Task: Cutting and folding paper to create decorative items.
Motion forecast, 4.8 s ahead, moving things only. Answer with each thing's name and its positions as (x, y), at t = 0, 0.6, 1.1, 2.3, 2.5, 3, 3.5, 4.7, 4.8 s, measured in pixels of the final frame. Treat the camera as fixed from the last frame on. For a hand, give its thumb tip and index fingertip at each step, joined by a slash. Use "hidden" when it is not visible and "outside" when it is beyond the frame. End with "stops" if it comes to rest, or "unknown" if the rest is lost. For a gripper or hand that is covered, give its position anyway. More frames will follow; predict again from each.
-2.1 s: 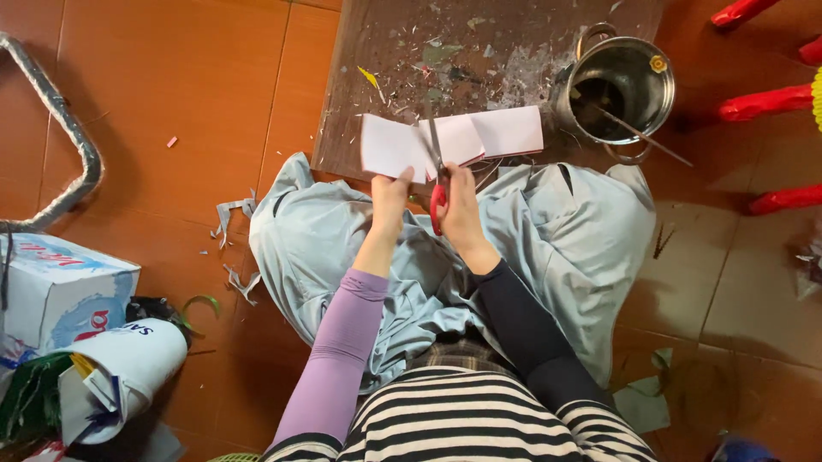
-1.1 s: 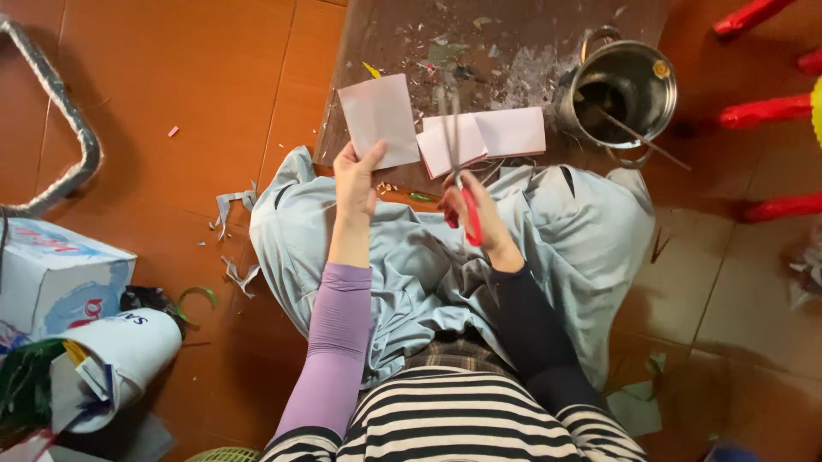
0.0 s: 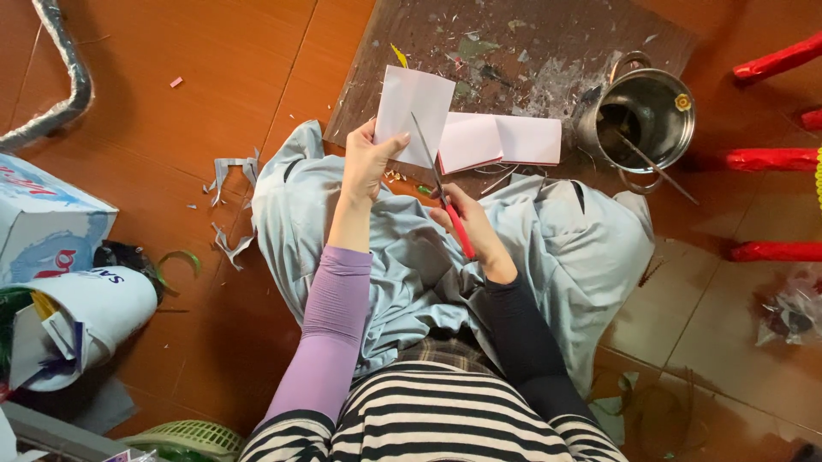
red-handled scissors: (443, 199) (441, 205) (436, 203) (440, 192) (437, 190) (459, 171) (531, 164) (548, 143) (548, 143)
small pale pink folded paper: (414, 115) (413, 117) (415, 126) (422, 146) (418, 146) (402, 131) (422, 121) stops
square pale pink paper stack: (470, 142) (470, 142) (470, 142) (470, 142) (470, 142) (470, 142) (480, 147) (463, 177) (465, 177)
long pale pink folded paper: (529, 140) (529, 140) (529, 140) (529, 140) (529, 140) (529, 140) (529, 140) (481, 112) (474, 112)
left hand: (407, 136)/(404, 122) (405, 137)/(405, 124) (400, 124)/(401, 127) (417, 141)/(418, 144) (414, 140)/(414, 143) (390, 126)/(394, 128) (466, 144)/(473, 105) (453, 166)/(452, 150) (453, 166)/(452, 149)
right hand: (431, 212)/(434, 196) (425, 212)/(425, 205) (425, 212)/(425, 215) (427, 191)/(425, 204) (424, 188)/(424, 202) (444, 177)/(442, 182) (523, 160)/(513, 167) (527, 154)/(520, 149) (531, 155)/(526, 149)

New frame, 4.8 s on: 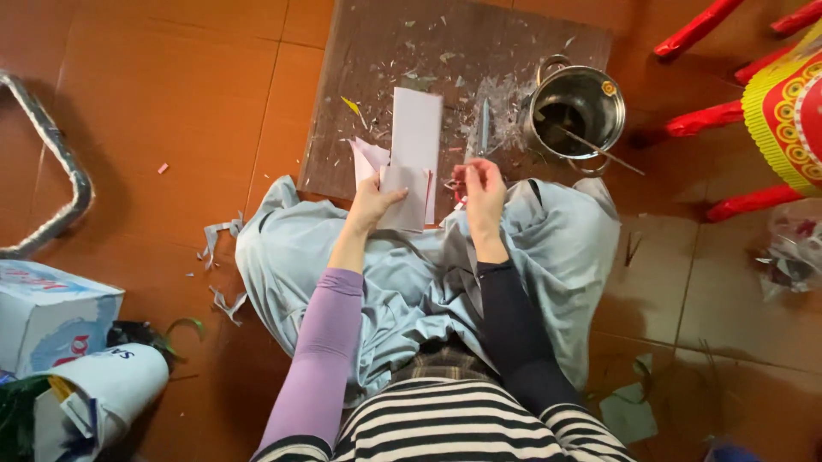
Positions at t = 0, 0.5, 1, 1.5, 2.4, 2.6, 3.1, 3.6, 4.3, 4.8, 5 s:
square pale pink paper stack: (407, 199) (421, 208) (381, 211) stops
long pale pink folded paper: (415, 141) (436, 148) (439, 153) (431, 198) (428, 202) (427, 202) (426, 199) (424, 214) (423, 225) (414, 207) (420, 216)
left hand: (408, 192)/(404, 178) (420, 202)/(420, 190) (403, 168)/(409, 160) (398, 189)/(406, 182) (402, 224)/(399, 207) (403, 227)/(403, 216) (398, 221)/(389, 226) (408, 220)/(394, 185) (402, 206)/(398, 205) (386, 176)/(399, 161) (391, 184)/(403, 166)
right hand: (471, 167)/(468, 163) (454, 174)/(451, 169) (461, 171)/(456, 163) (449, 186)/(446, 180) (460, 183)/(455, 181) (460, 186)/(455, 181) (458, 188)/(455, 181) (435, 194)/(446, 176) (425, 198)/(425, 199) (444, 186)/(439, 187) (447, 186)/(440, 181)

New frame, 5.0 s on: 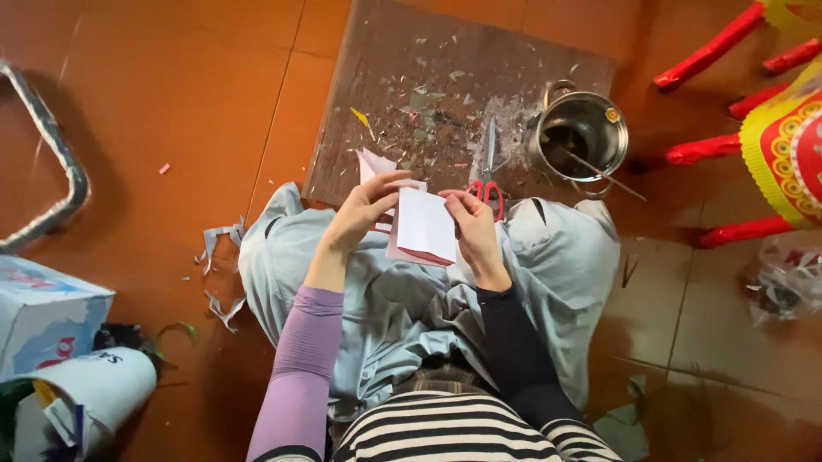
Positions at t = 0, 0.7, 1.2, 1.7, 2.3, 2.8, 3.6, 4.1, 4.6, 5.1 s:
red-handled scissors: (487, 175) (487, 175) (487, 180) (490, 178) (435, 247) (425, 240) (431, 232) (483, 215) (482, 210) (471, 202)
long pale pink folded paper: (424, 226) (406, 189) (387, 171) (371, 151) (355, 151) (413, 173) (421, 183) (409, 180) (443, 191) (445, 185)
left hand: (397, 194)/(409, 176) (385, 186)/(392, 192) (363, 176)/(367, 179) (353, 173)/(348, 165) (338, 177)/(338, 171) (391, 193)/(391, 188) (404, 201)/(398, 191) (404, 202)/(400, 194) (428, 174)/(425, 171) (432, 167)/(428, 159)
right hand: (451, 197)/(444, 191) (431, 210)/(424, 207) (469, 207)/(480, 192) (478, 203)/(496, 176) (426, 257)/(421, 249) (414, 245)/(410, 244) (419, 234)/(418, 241) (470, 216)/(465, 219) (472, 206)/(459, 207) (461, 202)/(447, 203)

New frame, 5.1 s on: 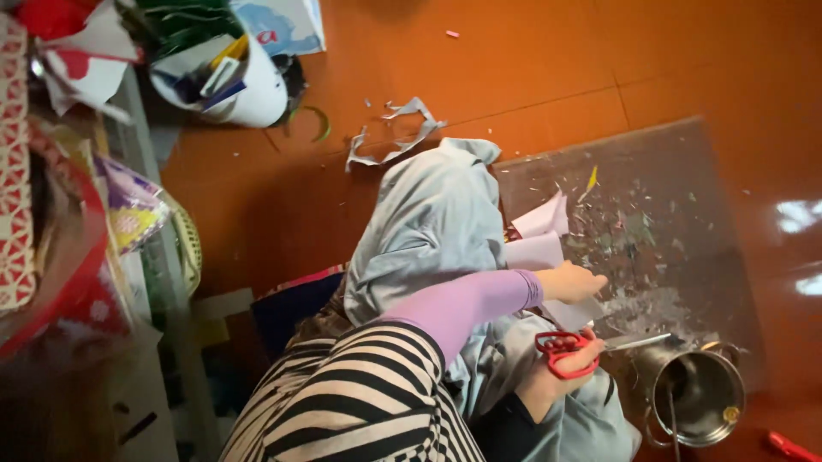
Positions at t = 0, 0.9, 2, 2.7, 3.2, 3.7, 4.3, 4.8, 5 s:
red-handled scissors: (596, 349) (598, 349) (606, 342) (600, 337) (602, 337) (595, 333) (595, 330) (591, 317) (590, 319)
long pale pink folded paper: (574, 309) (140, 74) (176, 63) (173, 47) (184, 54) (193, 62) (221, 55) stops
left hand: (587, 291)/(592, 284) (183, 48)/(191, 33) (188, 54)/(182, 39) (177, 45)/(164, 23) (187, 65)/(175, 36) (196, 79)/(177, 56) (217, 75)/(217, 74) (210, 67)/(180, 37) (293, 63)/(296, 56)
right hand: (603, 344)/(585, 328) (607, 341)/(588, 332) (611, 333)/(594, 325) (604, 329)/(589, 321) (607, 329)/(590, 321) (599, 324)/(581, 318) (598, 323)/(581, 316) (597, 312)/(580, 303) (595, 314)/(578, 305)

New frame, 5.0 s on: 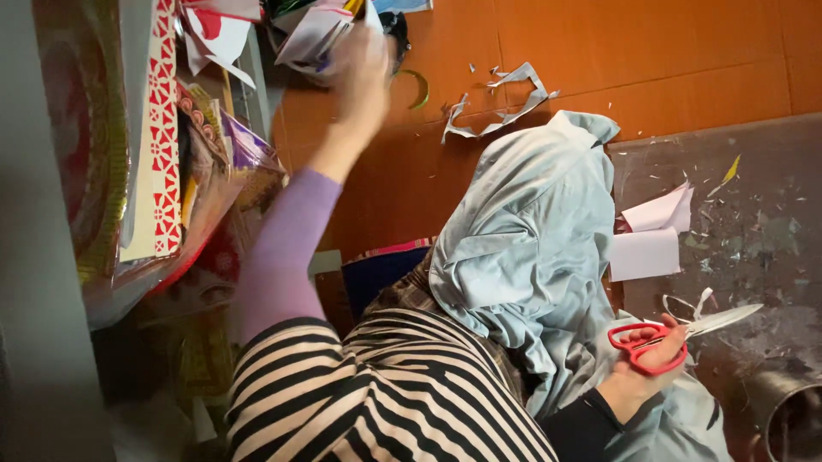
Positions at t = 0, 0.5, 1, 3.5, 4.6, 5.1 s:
red-handled scissors: (679, 334) (671, 337) (637, 325) outside outside outside
left hand: (374, 48)/(377, 41) (364, 55)/(358, 44) (521, 124)/(518, 113) (637, 80)/(628, 54) unknown
right hand: (687, 329)/(665, 317) (673, 330)/(656, 318) (646, 336)/(626, 322) outside outside outside

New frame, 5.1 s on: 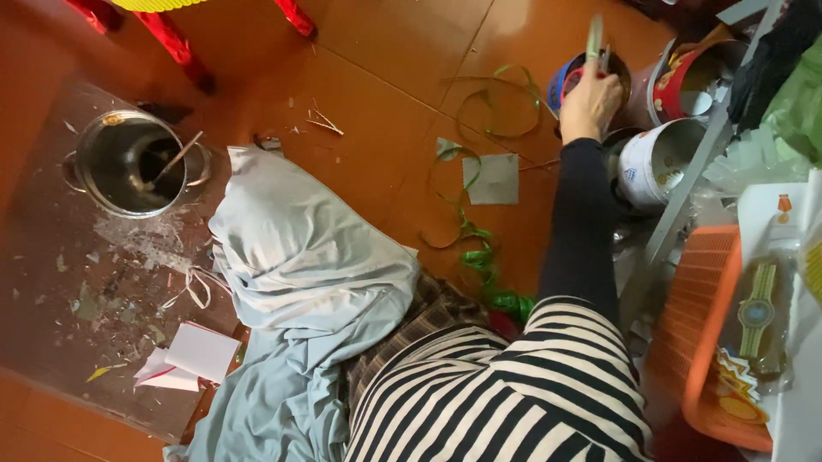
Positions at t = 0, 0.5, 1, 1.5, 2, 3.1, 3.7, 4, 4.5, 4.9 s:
red-handled scissors: (591, 67) (596, 84) hidden hidden hidden hidden hidden hidden hidden hidden
square pale pink paper stack: (202, 352) (202, 352) (202, 352) (226, 347) (233, 327) outside outside outside outside outside
right hand: (588, 75)/(598, 63) (590, 107)/(597, 99) (267, 192)/(248, 185) (276, 329)/(262, 327) (261, 304)/(260, 292) (267, 301)/(268, 301) (263, 307)/(264, 304) (274, 318)/(272, 316) (267, 334)/(263, 331) outside

